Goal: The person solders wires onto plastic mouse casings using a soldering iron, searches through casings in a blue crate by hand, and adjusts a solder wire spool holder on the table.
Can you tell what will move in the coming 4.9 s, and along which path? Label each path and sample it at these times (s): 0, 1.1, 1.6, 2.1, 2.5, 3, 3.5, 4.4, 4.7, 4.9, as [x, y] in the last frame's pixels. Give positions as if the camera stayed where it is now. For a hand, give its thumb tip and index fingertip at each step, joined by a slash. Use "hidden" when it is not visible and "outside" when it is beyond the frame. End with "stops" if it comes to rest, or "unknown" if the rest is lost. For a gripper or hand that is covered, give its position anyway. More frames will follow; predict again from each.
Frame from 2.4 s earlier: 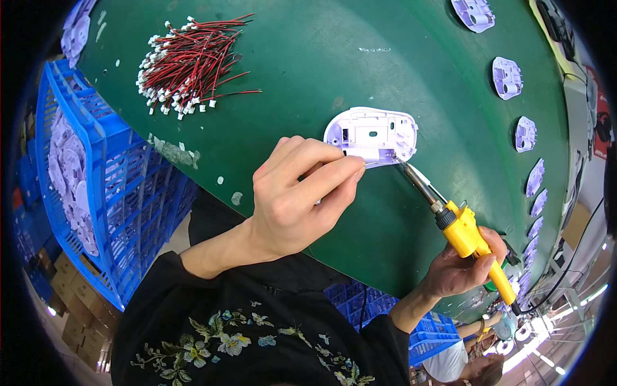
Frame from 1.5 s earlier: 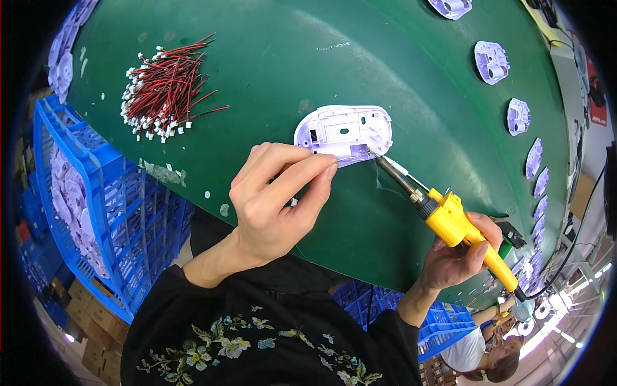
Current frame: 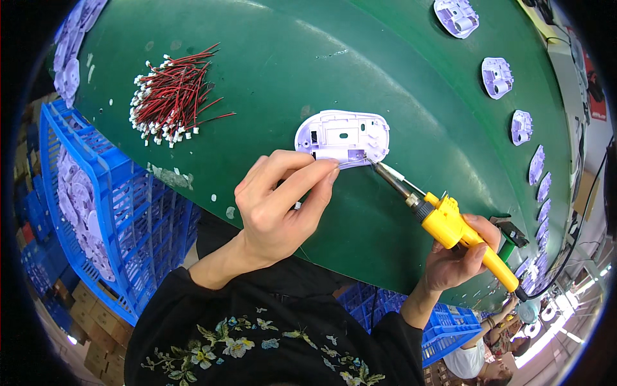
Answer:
yellow soldering iron: hidden [444, 227] [444, 227] [450, 225] [454, 228] [456, 230] [463, 232] [448, 226] [444, 230] [441, 229]
thin silver solder wire: [349, 163] [349, 166] [351, 168] [336, 181] [341, 196] [337, 203] [318, 229] [350, 204] [354, 209] [355, 209]
lavender mouse casing: [342, 138] [342, 138] [342, 138] [346, 149] [344, 154] [344, 154] [344, 154] [346, 150] stops
red and black wire with white connector: [297, 205] [297, 205] [297, 205] [291, 216] [285, 226] [280, 225] [290, 226] [328, 215] [331, 219] [332, 219]
left hand: [326, 176]/[329, 165] [325, 177]/[329, 168] [328, 177]/[333, 170] [310, 193]/[310, 184] [321, 202]/[325, 193] [313, 208]/[318, 197] [302, 215]/[302, 202] [337, 188]/[338, 186] [340, 192]/[341, 190] [341, 192]/[342, 191]

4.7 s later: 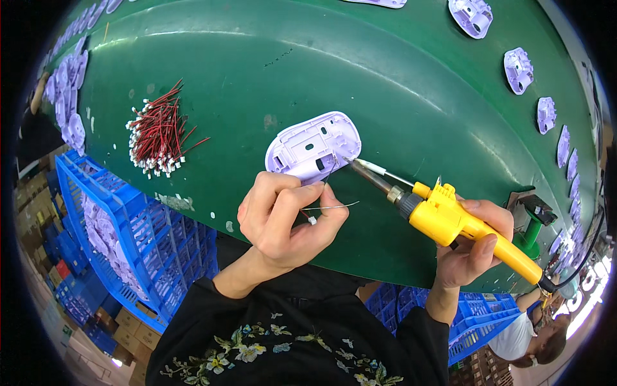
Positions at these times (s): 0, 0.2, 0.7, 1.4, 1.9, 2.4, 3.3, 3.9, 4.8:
yellow soldering iron: [441, 216] [435, 216] [434, 218] [432, 221] [429, 221] [429, 222] [457, 219] [509, 211] [548, 241]
thin silver solder wire: [335, 207] [336, 206] [338, 205] [338, 205] [337, 208] [336, 206] [334, 203] [163, 257] outside
lavender mouse casing: [313, 147] [314, 146] [314, 145] [313, 149] [314, 150] [314, 150] [317, 145] [195, 262] hidden
red and black wire with white connector: [312, 220] [313, 220] [313, 221] [313, 227] [309, 228] [310, 227] [318, 221] [153, 266] hidden
left hand: [322, 191]/[314, 190] [322, 190]/[315, 190] [322, 190]/[316, 190] [324, 195]/[319, 194] [324, 197]/[317, 194] [324, 195]/[317, 192] [326, 191]/[320, 183] [162, 250]/[142, 252] unknown
right hand: [494, 248]/[467, 207] [491, 249]/[462, 207] [490, 251]/[460, 209] [486, 253]/[458, 212] [484, 252]/[455, 212] [485, 255]/[456, 214] [510, 255]/[487, 212] [538, 239]/[528, 205] [548, 282]/[556, 243]

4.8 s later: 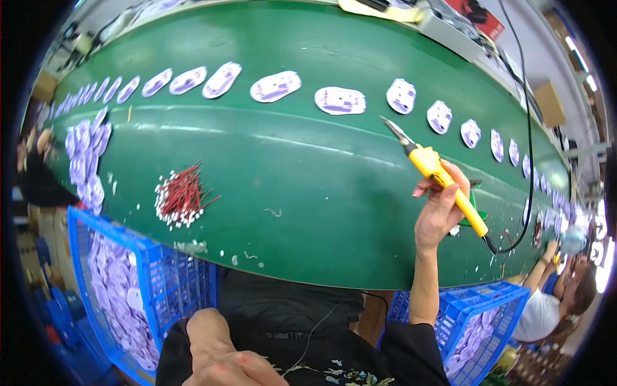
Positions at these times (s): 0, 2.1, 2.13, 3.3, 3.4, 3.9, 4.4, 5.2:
yellow soldering iron: [430, 165] [387, 197] [385, 198] [370, 202] stops
thin silver solder wire: [310, 338] [300, 215] [300, 215] [296, 203] [296, 202] [298, 201] [268, 195] [295, 200]
left hand: outside [285, 213]/[285, 206] [286, 214]/[286, 206] unknown
right hand: [457, 186]/[447, 163] [403, 199]/[400, 183] [401, 200]/[398, 184] [385, 203]/[383, 190] [385, 203]/[383, 190] [386, 204]/[384, 190] [390, 196]/[388, 180] [384, 197]/[383, 184]

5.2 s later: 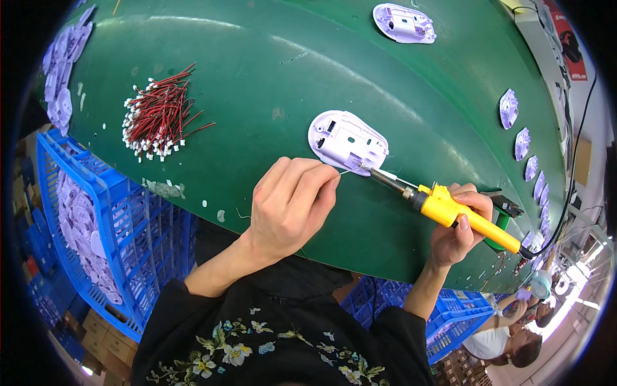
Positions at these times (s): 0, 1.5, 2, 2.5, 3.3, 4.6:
yellow soldering iron: [443, 207] [414, 174] [403, 176] [398, 181] [391, 181] [493, 174]
thin silver solder wire: [346, 172] [298, 148] [299, 146] [299, 145] [299, 144] [336, 58]
left hand: [325, 175]/[327, 172] [282, 156]/[278, 153] [282, 155]/[276, 151] unknown
right hand: [461, 220]/[460, 196] [436, 185]/[441, 158] [428, 190]/[436, 162] [420, 196]/[434, 165] [412, 201]/[425, 168] [506, 195]/[511, 181]

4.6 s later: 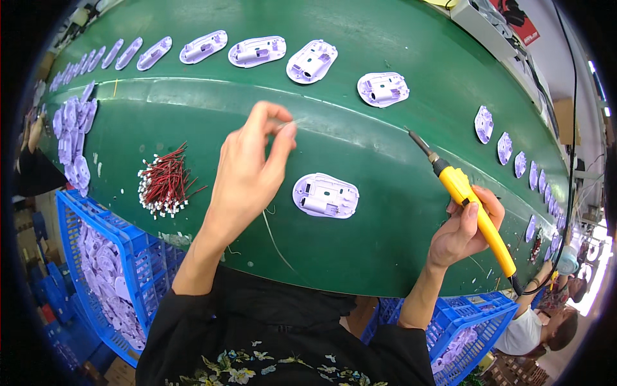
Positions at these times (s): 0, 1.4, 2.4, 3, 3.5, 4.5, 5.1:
yellow soldering iron: [458, 186] [357, 186] [347, 193] [345, 194] [350, 192] [306, 161] [289, 170]
thin silver solder wire: [297, 123] [267, 184] [272, 167] [214, 185] [204, 240] [227, 168] [226, 171]
left hand: [291, 130]/[285, 123] [256, 189]/[251, 182] [265, 176]/[259, 174] [205, 193]/[209, 191] [186, 211]/[192, 209] [220, 179]/[213, 178] [220, 182]/[214, 182]
right hand: [473, 203]/[479, 187] [372, 199]/[378, 176] [362, 206]/[369, 181] [360, 207]/[366, 183] [362, 206]/[369, 185] [317, 168]/[327, 144] [300, 178]/[307, 151]

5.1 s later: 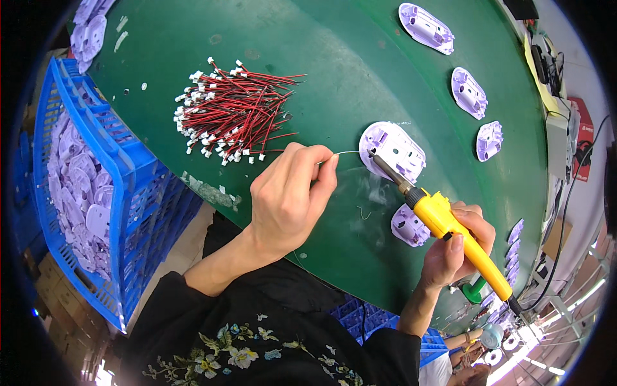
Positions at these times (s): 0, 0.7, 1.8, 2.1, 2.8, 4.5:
yellow soldering iron: [436, 215] [429, 220] [493, 245] [517, 264] [487, 271] [412, 274]
thin silver solder wire: [347, 152] [352, 151] [368, 175] [350, 206] [309, 272] [341, 216]
lavender mouse casing: [489, 141] [489, 141] [489, 141] [507, 171] [368, 205] [355, 197]
left hand: [327, 158]/[325, 157] [337, 157]/[333, 156] [365, 180]/[362, 171] [483, 194]/[486, 175] [339, 213]/[353, 197] [324, 213]/[322, 215]
right hand: [454, 239]/[460, 211] [443, 247]/[454, 220] [501, 273]/[510, 250] [515, 282]/[519, 274] [490, 296]/[498, 278] [426, 294]/[433, 272]

